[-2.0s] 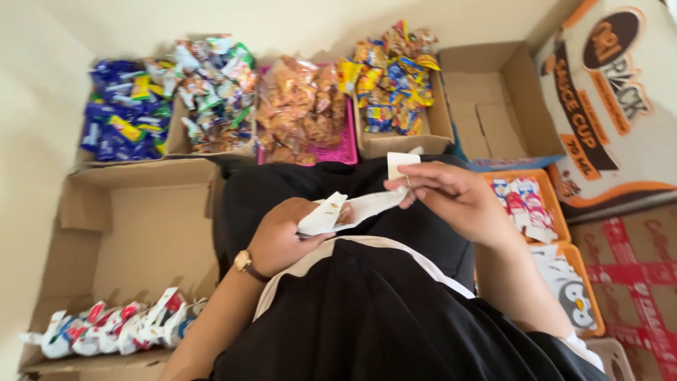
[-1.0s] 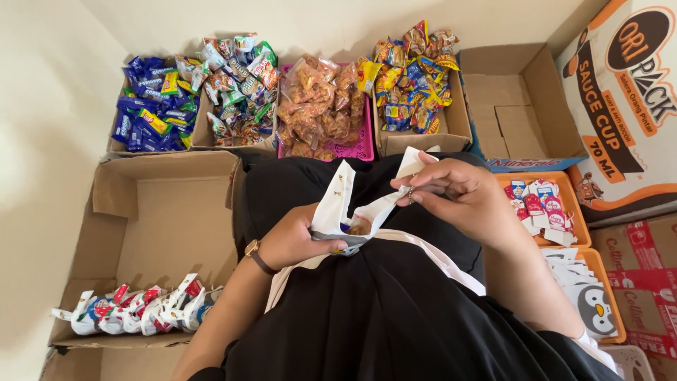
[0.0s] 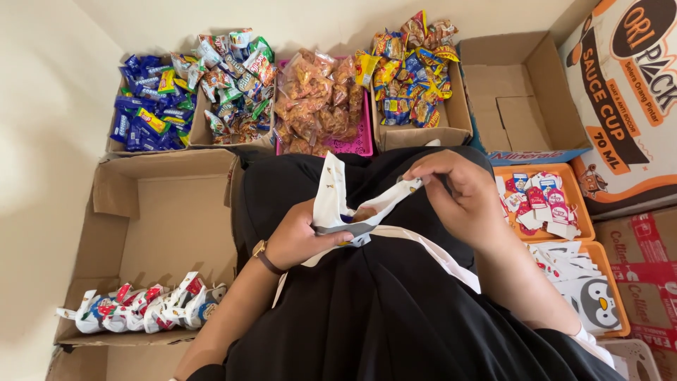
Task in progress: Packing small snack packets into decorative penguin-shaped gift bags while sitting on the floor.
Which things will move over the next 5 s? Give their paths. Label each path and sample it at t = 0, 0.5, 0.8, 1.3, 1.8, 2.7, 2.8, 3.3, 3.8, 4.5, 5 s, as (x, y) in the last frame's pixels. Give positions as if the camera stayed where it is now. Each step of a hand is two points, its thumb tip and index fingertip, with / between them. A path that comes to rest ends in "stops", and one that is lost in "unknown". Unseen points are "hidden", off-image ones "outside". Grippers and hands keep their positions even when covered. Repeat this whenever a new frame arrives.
filled penguin gift bag: (347, 220) (348, 221) (350, 224) (350, 225) (352, 230) (345, 220) (347, 223) (345, 228) (362, 224) (349, 227) (350, 230)
pink gift tag: (408, 185) (402, 208) (399, 220) hidden hidden hidden hidden hidden hidden hidden hidden
left hand: (350, 237)/(343, 213) (354, 235)/(351, 211) (354, 234)/(351, 209) (355, 228)/(345, 202) (361, 237)/(354, 209) (324, 189)/(336, 188) (318, 189)/(330, 191) (311, 193)/(294, 164) (348, 221)/(365, 227) (333, 204)/(341, 177) (335, 206)/(345, 179)
right hand: (422, 174)/(413, 172) (387, 205)/(385, 184) (403, 181)/(405, 170) (378, 198)/(372, 181) (378, 204)/(366, 196) (369, 201)/(368, 165) (374, 191)/(372, 168) (371, 185)/(365, 165) (359, 209)/(365, 208) (364, 212)/(361, 221) (366, 200)/(357, 204)

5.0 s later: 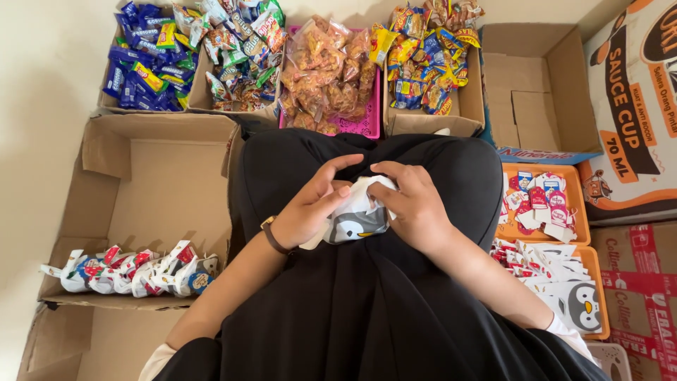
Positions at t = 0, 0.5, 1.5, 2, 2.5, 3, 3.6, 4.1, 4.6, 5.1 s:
filled penguin gift bag: (358, 217) (355, 211) (349, 212) (359, 214) (346, 207) (331, 194) (333, 197) (183, 226) (195, 261) (209, 261)
pink gift tag: hidden hidden hidden hidden (381, 180) (351, 205) (345, 205) (206, 223) (210, 252) (220, 258)
left hand: (343, 190)/(356, 162) (347, 182)/(345, 167) (367, 214)/(362, 172) (371, 208)/(371, 201) (337, 182)/(350, 188) (319, 168)/(329, 185) (319, 181)/(325, 194) (208, 219)/(172, 194) (210, 258)/(195, 255) (218, 258)/(209, 260)
right hand: (378, 187)/(368, 190) (374, 201)/(364, 203) (359, 211)/(357, 208) (368, 200)/(376, 155) (376, 188)/(376, 174) (357, 218)/(364, 162) (343, 217)/(337, 170) (458, 134)/(455, 129) (475, 132)/(470, 128) (476, 130)/(472, 127)

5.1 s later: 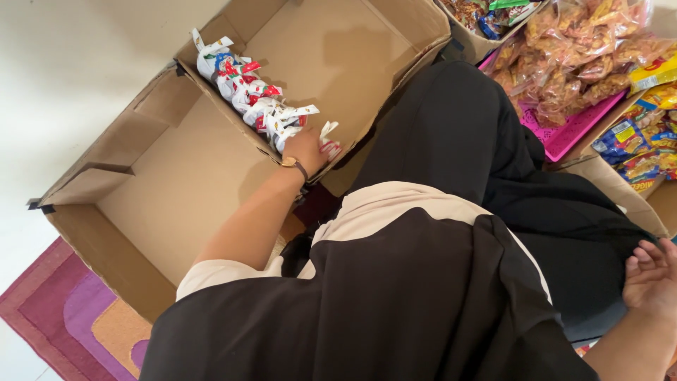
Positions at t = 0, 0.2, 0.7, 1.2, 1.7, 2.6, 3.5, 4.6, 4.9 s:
filled penguin gift bag: (323, 146) (320, 149) (315, 162) hidden hidden hidden hidden hidden hidden
left hand: (328, 148)/(318, 144) (309, 155)/(314, 147) (338, 115)/(335, 106) (369, 121)/(352, 129) (458, 132)/(462, 113) (464, 123)/(439, 108) (486, 146)/(452, 120) outside outside
right hand: (669, 247)/(664, 239) (671, 248)/(662, 239) (673, 247)/(667, 239) outside outside outside outside outside outside

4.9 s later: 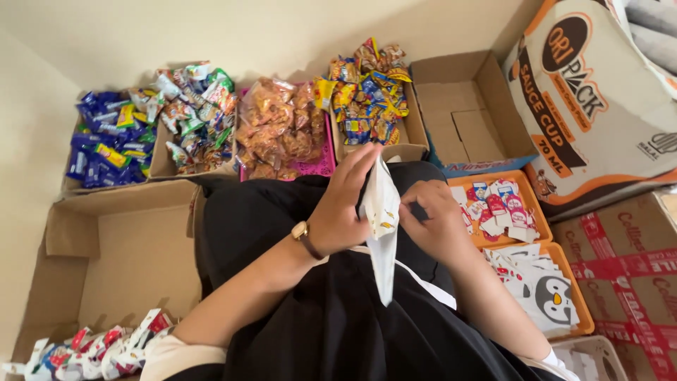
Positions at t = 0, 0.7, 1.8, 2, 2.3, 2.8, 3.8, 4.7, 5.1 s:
white and grey penguin gift bag: (381, 210) (353, 213) (270, 182) (254, 171) (255, 170) (258, 167) (262, 176) (279, 194) (280, 207)
clear packet of brown snacks: hidden hidden hidden hidden (308, 145) (305, 142) (310, 135) (272, 182) (267, 204)
left hand: (372, 204)/(379, 148) (352, 189)/(363, 175) (257, 155)/(271, 153) (233, 149)/(244, 147) (237, 152)/(248, 150) (240, 152)/(250, 147) (243, 156)/(253, 148) (265, 181)/(282, 168) (272, 190)/(291, 181)
right hand: (402, 205)/(402, 204) (367, 236)/(353, 231) (316, 159)/(313, 158) (316, 166)/(313, 167) (305, 167)/(304, 160) (302, 167)/(300, 147) (327, 129)/(320, 123) (283, 193)/(282, 179) (290, 212)/(278, 211)

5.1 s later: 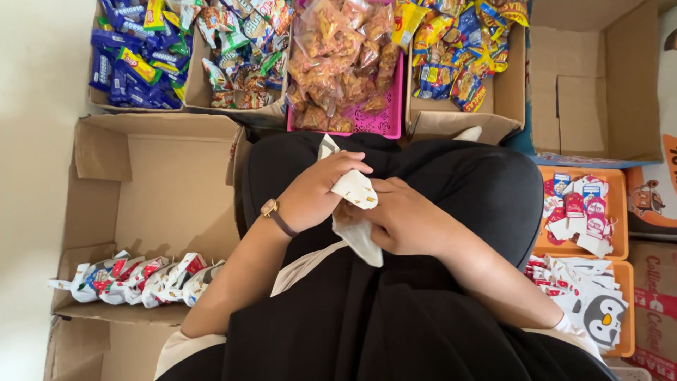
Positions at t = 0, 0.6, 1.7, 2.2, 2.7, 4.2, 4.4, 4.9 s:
white and grey penguin gift bag: (354, 207) (352, 197) (351, 157) (341, 117) (325, 110) (323, 213) (324, 213) (318, 217)
clear packet of brown snacks: (347, 214) (341, 201) hidden hidden hidden hidden hidden hidden
green, white and orange snack packet: (252, 98) (252, 98) (252, 98) (257, 93) (253, 81) (303, 195) (307, 189) (299, 194)
left hand: (344, 178)/(369, 172) (340, 174)/(365, 167) (305, 125)/(310, 111) (258, 94)/(255, 86) (261, 94)/(261, 92) (312, 199)/(285, 147) (309, 200)/(319, 176) (317, 196)/(309, 164)
right hand: (369, 223)/(355, 217) (365, 208)/(352, 202) (359, 180)/(339, 165) (347, 142)/(336, 123) (333, 130)/(321, 114) (331, 225)/(309, 218) (324, 219)/(303, 215) (328, 215)/(308, 214)

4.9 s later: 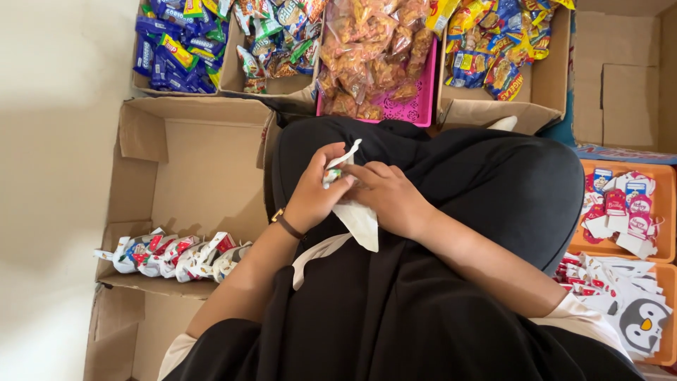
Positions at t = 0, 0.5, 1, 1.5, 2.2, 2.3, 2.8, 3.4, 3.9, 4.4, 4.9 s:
white and grey penguin gift bag: (350, 199) (344, 189) (350, 198) (347, 202) (349, 193) (346, 189) (345, 131) (326, 102) (322, 114) (320, 144) (324, 208)
blue cookie packet: hidden hidden hidden hidden hidden hidden hidden (182, 75) (196, 77) (203, 86) (279, 201)
left hand: (350, 179)/(343, 147) (330, 157)/(340, 153) (347, 175)/(348, 172) (344, 184)/(339, 144) (332, 167)/(350, 141) (337, 162)/(349, 145) (240, 94)/(240, 60) (214, 85)/(179, 57) (198, 71)/(196, 69) (192, 80)/(188, 72) (278, 209)/(281, 199)
right hand: (360, 197)/(341, 196) (360, 199)/(349, 196) (362, 200)/(354, 200) (365, 203)/(354, 204) (366, 199)/(345, 194) (365, 199)/(343, 193) (364, 151)/(336, 138) (339, 124)/(319, 108) (338, 125)/(317, 110) (336, 164)/(311, 149) (338, 214)/(318, 206)

